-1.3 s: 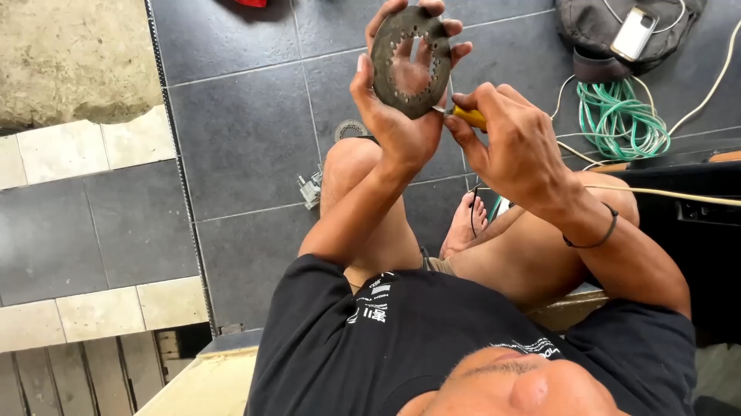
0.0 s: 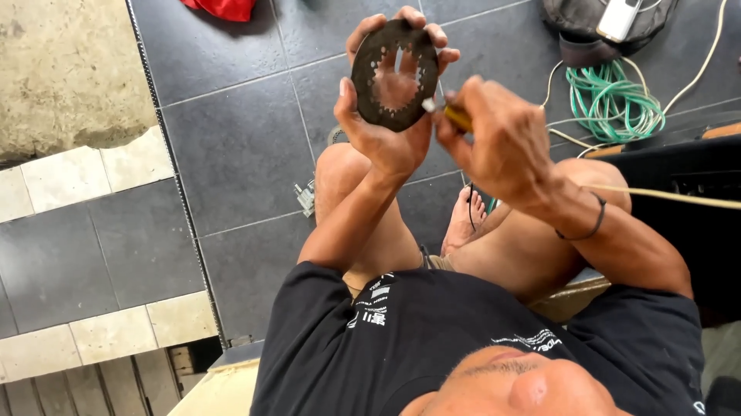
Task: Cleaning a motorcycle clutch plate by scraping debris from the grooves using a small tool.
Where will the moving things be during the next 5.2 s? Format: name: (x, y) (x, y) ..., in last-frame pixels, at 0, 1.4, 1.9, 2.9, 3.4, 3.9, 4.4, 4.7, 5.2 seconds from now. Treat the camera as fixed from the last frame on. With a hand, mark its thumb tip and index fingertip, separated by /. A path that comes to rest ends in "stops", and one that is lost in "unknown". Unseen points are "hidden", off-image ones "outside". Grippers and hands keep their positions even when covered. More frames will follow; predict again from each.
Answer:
yellow utility knife: (455, 116) (460, 116) (461, 110) (457, 118) (465, 110) (457, 118) (458, 122) (468, 107) (463, 109)
right hand: (438, 117)/(459, 106) (442, 116)/(465, 116) (444, 108)/(468, 111) (438, 118)/(460, 113) (448, 109)/(471, 103) (438, 115)/(463, 114) (439, 122)/(462, 116) (450, 104)/(473, 102) (445, 103)/(471, 110)

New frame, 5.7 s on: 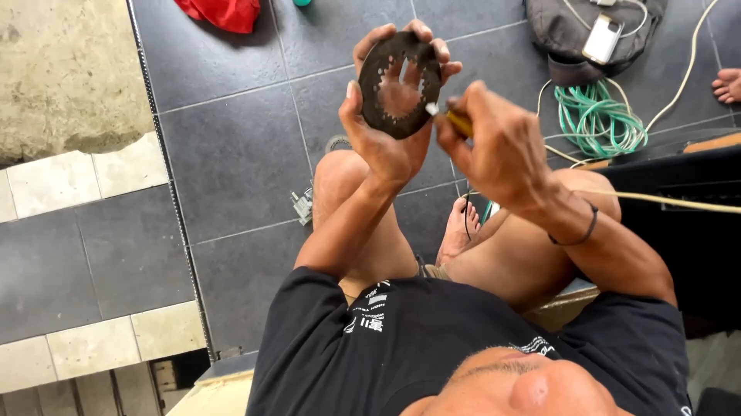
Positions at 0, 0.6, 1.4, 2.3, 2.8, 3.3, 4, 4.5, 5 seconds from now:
dark round clutch plate: (399, 84) (396, 85) (402, 85) (418, 87) (422, 88) (419, 87) (416, 83) (403, 85) (383, 81)
yellow utility knife: (456, 119) (459, 112) (459, 125) (469, 129) (479, 123) (467, 132) (463, 130) (462, 120) (439, 121)
left hand: (359, 85)/(389, 32) (356, 86)/(385, 30) (358, 85)/(391, 30) (370, 82)/(412, 31) (372, 83)/(415, 30) (369, 84)/(411, 31) (366, 81)/(406, 26) (351, 84)/(390, 29) (329, 85)/(364, 26)
right hand: (439, 119)/(459, 114) (441, 108)/(463, 106) (443, 123)/(465, 118) (453, 128)/(479, 121) (461, 122)/(490, 120) (450, 131)/(476, 129) (447, 131)/(475, 126) (446, 120)/(471, 114) (427, 121)/(452, 118)

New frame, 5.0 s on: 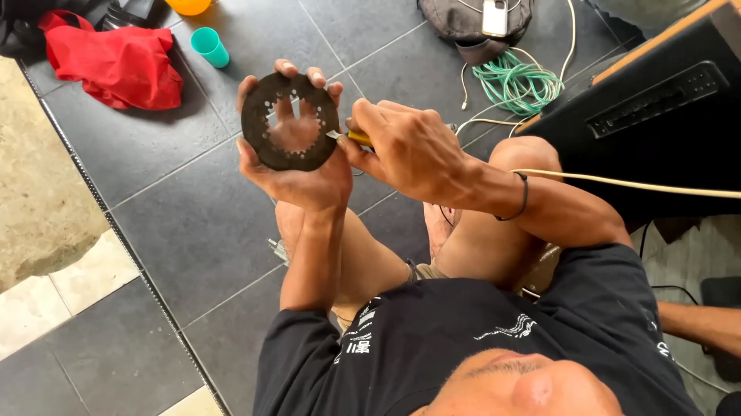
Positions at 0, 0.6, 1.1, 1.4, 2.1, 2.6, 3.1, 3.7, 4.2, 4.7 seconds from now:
dark round clutch plate: (289, 121) (260, 127) (316, 146) (309, 154) (306, 151) (308, 152) (295, 159) (277, 161) (270, 163) (270, 163)
yellow utility knife: (357, 138) (372, 266) (433, 203) (411, 164) (369, 175) (364, 167) (360, 162) (346, 164) (342, 170) (337, 182)
left hand: (242, 141)/(253, 82) (209, 149)/(212, 87) (264, 164)/(281, 102) (255, 179)/(271, 113) (257, 174)/(271, 114) (261, 173)/(276, 112) (246, 184)/(259, 123) (230, 190)/(233, 120) (222, 192)/(227, 118) (215, 196)/(231, 118)
right hand: (347, 141)/(365, 132) (366, 289)/(354, 257) (410, 225)/(406, 189) (388, 185)/(392, 155) (354, 179)/(370, 168) (351, 169)/(364, 154) (341, 163)/(363, 153) (339, 178)/(333, 148) (333, 181)/(350, 166) (330, 192)/(346, 173)

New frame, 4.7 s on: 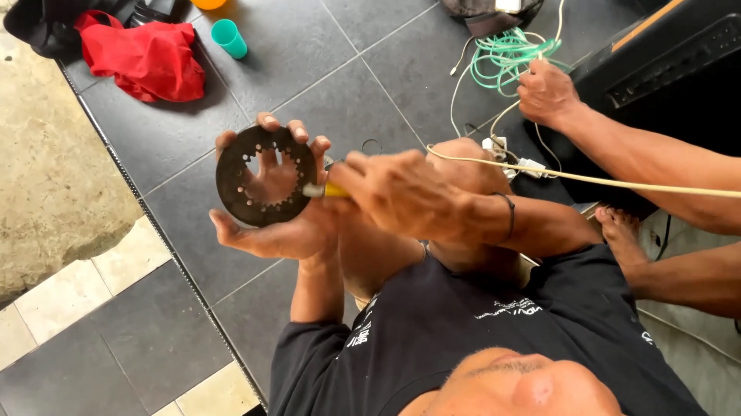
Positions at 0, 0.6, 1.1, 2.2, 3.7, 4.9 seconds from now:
dark round clutch plate: (266, 176) (269, 178) (264, 177) (273, 170) (280, 162) (259, 175)
yellow utility knife: (335, 191) (339, 192) (334, 190) (342, 191) (354, 169) (330, 155)
left hand: (213, 212)/(224, 133) (220, 208)/(232, 138) (214, 207)/(223, 137) (222, 197)/(238, 126) (228, 192)/(231, 121) (206, 203)/(217, 134)
right hand: (328, 202)/(344, 182) (332, 203)/(349, 186) (328, 204)/(344, 185) (335, 204)/(356, 188) (342, 187)/(356, 165) (323, 164)/(333, 151)

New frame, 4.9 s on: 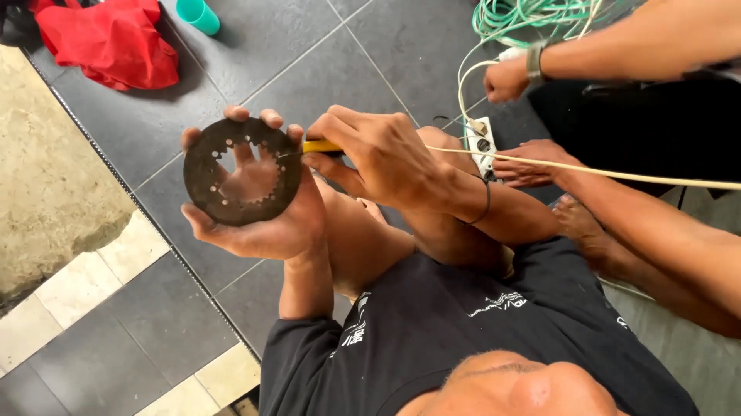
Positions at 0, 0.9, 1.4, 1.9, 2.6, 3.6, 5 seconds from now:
dark round clutch plate: (242, 171) (190, 200) (219, 182) (231, 176) (280, 143) (295, 139) (295, 144)
yellow utility knife: (316, 147) (270, 169) (286, 153) (303, 137) (352, 128) (365, 126) (369, 134)
left hand: (187, 206)/(190, 130) (134, 248)/(123, 169) (161, 212)/(174, 144) (177, 205)/(191, 133) (225, 148)/(256, 91) (245, 141)/(273, 87) (254, 159)/(260, 100)
right hand: (309, 156)/(318, 142) (254, 186)/(269, 163) (269, 170)/(282, 151) (287, 146)/(300, 132) (335, 135)/(348, 115) (352, 124)/(374, 116) (359, 135)/(376, 125)

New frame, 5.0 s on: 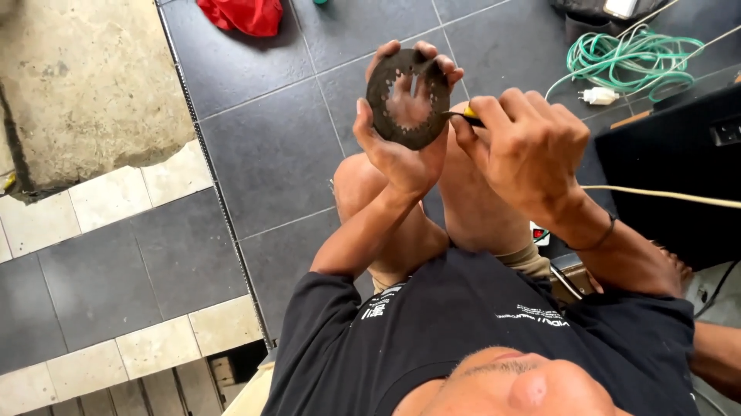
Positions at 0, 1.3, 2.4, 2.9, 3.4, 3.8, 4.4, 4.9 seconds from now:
dark round clutch plate: (408, 98) (414, 100) (416, 98) (412, 98) (413, 100) (415, 99) (430, 96) (446, 97)
yellow utility knife: (469, 114) (480, 107) (478, 108) (468, 129) (476, 114) (472, 128) (489, 115) (493, 136)
left hand: (363, 102)/(394, 46) (371, 93)/(405, 46) (373, 92)/(407, 46) (370, 92)/(402, 46) (371, 95)/(400, 47) (373, 91)/(404, 43) (387, 88)/(421, 44) (404, 81)/(447, 35)
right hand: (458, 113)/(480, 108) (468, 102)/(493, 103) (467, 107)/(493, 106) (458, 127)/(472, 117) (464, 115)/(483, 109) (467, 117)/(480, 111) (476, 118)/(499, 123) (493, 122)/(520, 123)

